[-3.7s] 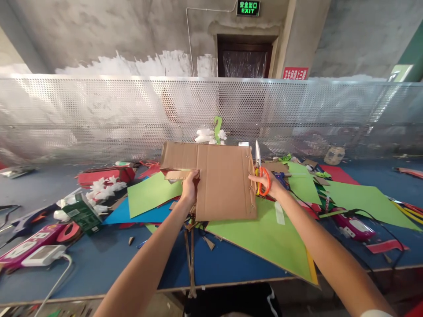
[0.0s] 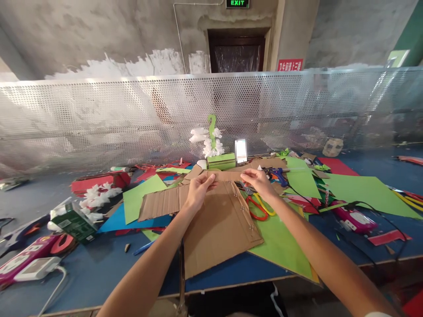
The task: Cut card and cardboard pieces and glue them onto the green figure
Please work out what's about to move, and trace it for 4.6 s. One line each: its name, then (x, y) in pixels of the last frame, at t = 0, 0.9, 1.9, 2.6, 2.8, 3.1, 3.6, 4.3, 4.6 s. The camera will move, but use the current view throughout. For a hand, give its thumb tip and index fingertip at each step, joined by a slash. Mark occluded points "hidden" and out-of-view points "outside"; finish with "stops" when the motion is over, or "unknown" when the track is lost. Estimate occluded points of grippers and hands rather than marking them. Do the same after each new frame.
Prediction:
large L-shaped cardboard sheet: (216, 225) (216, 228) (296, 178) (289, 179) stops
narrow cardboard strip: (228, 176) (221, 197) (302, 159) (232, 202) stops
small layered cardboard piece: (193, 173) (193, 173) (193, 173) (207, 166) (217, 175) (215, 176) (207, 176) (208, 170) (203, 161)
left hand: (217, 176)/(213, 181) (204, 184)/(203, 184) (189, 189)/(191, 183) (195, 184)/(192, 182) (202, 190)/(198, 188) (200, 192)/(200, 185) (192, 194)/(197, 183) (194, 193)/(198, 175) (189, 180)/(191, 180)
right hand: (239, 176)/(241, 176) (231, 191)/(232, 192) (313, 159)/(313, 160) (233, 178)/(230, 166) (224, 177)/(220, 156) (223, 171)/(219, 155) (216, 168)/(211, 151) (216, 164)/(209, 149) (220, 169)/(217, 154)

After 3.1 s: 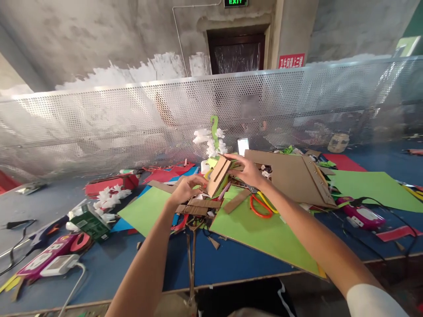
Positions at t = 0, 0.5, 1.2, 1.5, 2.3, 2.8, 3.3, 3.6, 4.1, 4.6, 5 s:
narrow cardboard strip: (237, 201) (237, 201) (237, 201) (237, 201) (228, 191) (230, 182) (231, 178) (232, 176) (251, 166) (253, 166) (255, 164)
small layered cardboard piece: (219, 176) (211, 176) (212, 170) (207, 162) (199, 178) stops
left hand: (205, 192)/(205, 185) (197, 194)/(202, 183) (200, 193)/(203, 175) (194, 181)/(196, 180) (183, 182)/(188, 179) (226, 184)/(224, 182) (223, 180)/(221, 180) (222, 179)/(219, 179) (247, 159)/(243, 161) (251, 160)/(246, 160) (247, 160)/(244, 161)
right hand: (227, 170)/(222, 155) (220, 168)/(214, 152) (219, 164)/(213, 150) (224, 168)/(220, 154) (231, 191)/(228, 189) (236, 180)/(235, 176) (241, 172)/(240, 172) (241, 174)/(243, 172) (267, 163)/(267, 160) (270, 164)/(269, 160) (274, 162)/(271, 159)

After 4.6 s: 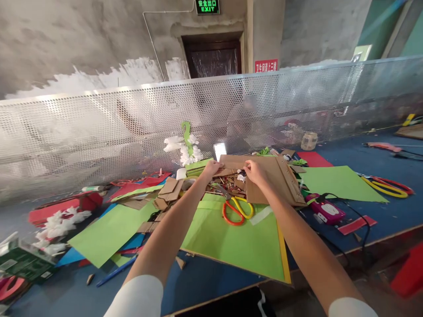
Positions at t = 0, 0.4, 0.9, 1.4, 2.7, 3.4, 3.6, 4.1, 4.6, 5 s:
large L-shaped cardboard sheet: (270, 176) (270, 178) (249, 173) (223, 176) hidden (142, 162) (145, 162) (147, 162) (148, 162) (151, 164)
narrow cardboard strip: (229, 171) (229, 168) (202, 187) (178, 212) hidden (149, 197) stops
left hand: (226, 165)/(221, 165) (220, 166)/(218, 167) (195, 189)/(193, 186) (179, 212)/(183, 209) unknown
right hand: (245, 167)/(244, 163) (248, 165)/(245, 162) (217, 183)/(207, 174) (193, 199)/(180, 202) (226, 152)/(222, 150) (227, 156)/(227, 153) (225, 157)/(227, 153) (221, 158)/(228, 151) (227, 158)/(227, 153) (230, 153)/(228, 153)

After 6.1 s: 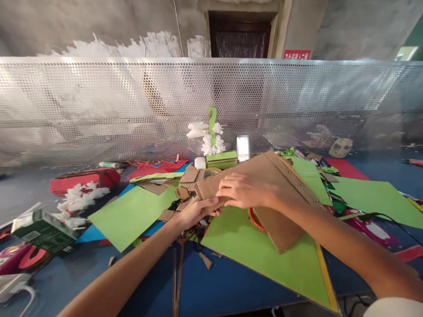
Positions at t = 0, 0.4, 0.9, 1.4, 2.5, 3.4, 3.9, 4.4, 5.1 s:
large L-shaped cardboard sheet: (274, 194) (274, 204) (273, 199) (275, 199) (274, 198) (271, 204) stops
narrow cardboard strip: (215, 202) (221, 207) (225, 196) stops
left hand: (219, 200)/(221, 201) (226, 203)/(228, 203) (213, 193)/(205, 203) (209, 203)/(202, 212) (222, 195)/(216, 206) (214, 204)/(206, 200) (214, 204)/(205, 201) (208, 198)/(205, 200) (211, 198)/(202, 198)
right hand: (226, 205)/(217, 196) (232, 208)/(224, 204) (231, 201)/(225, 197) (232, 197)/(225, 192) (234, 200)/(227, 197) (240, 194)/(234, 194) stops

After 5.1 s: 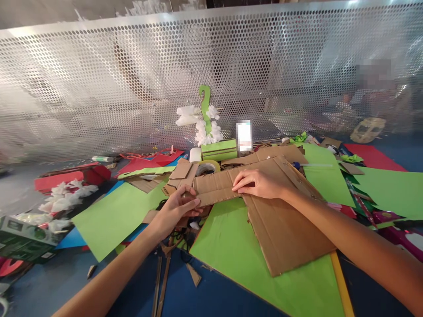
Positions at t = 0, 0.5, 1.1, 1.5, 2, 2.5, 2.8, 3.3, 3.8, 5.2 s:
large L-shaped cardboard sheet: (276, 206) (276, 206) (277, 205) (277, 206) (277, 206) (276, 207) (267, 179) (236, 145) (250, 147) (278, 214)
narrow cardboard strip: (218, 196) (217, 195) (217, 197) (218, 197) (217, 196) (218, 196) (206, 182) (188, 169) (196, 172) (220, 199)
pink pen: hidden hidden hidden hidden hidden hidden (218, 189) (218, 189) hidden (258, 187)
left hand: (202, 200)/(194, 197) (202, 194)/(204, 195) (212, 194)/(210, 199) (211, 191)/(210, 200) (214, 194)/(214, 196) (213, 194)/(212, 197) (199, 182)/(201, 185) (185, 170)/(186, 172) (192, 176)/(193, 179) (214, 199)/(212, 201)
right hand: (237, 191)/(232, 193) (238, 192)/(232, 193) (239, 197)/(234, 193) (239, 196)/(233, 192) (240, 197)/(233, 196) (250, 175)/(242, 177) (273, 161)/(262, 163) (235, 201)/(218, 200) (213, 197)/(212, 195) (250, 187)/(249, 191)

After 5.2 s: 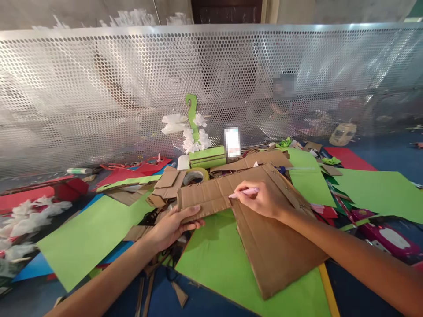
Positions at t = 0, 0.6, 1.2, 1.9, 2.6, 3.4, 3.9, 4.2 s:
pink pen: (245, 193) (248, 197) (206, 195) (191, 192) (189, 195) (189, 195) (209, 191) (220, 186)
right hand: (237, 194)/(236, 197) (240, 197)/(241, 205) (207, 210)/(202, 209) (180, 196)/(183, 202) (178, 205)/(181, 208) (179, 204)/(182, 209) (198, 200)/(200, 204) (211, 195)/(213, 201)

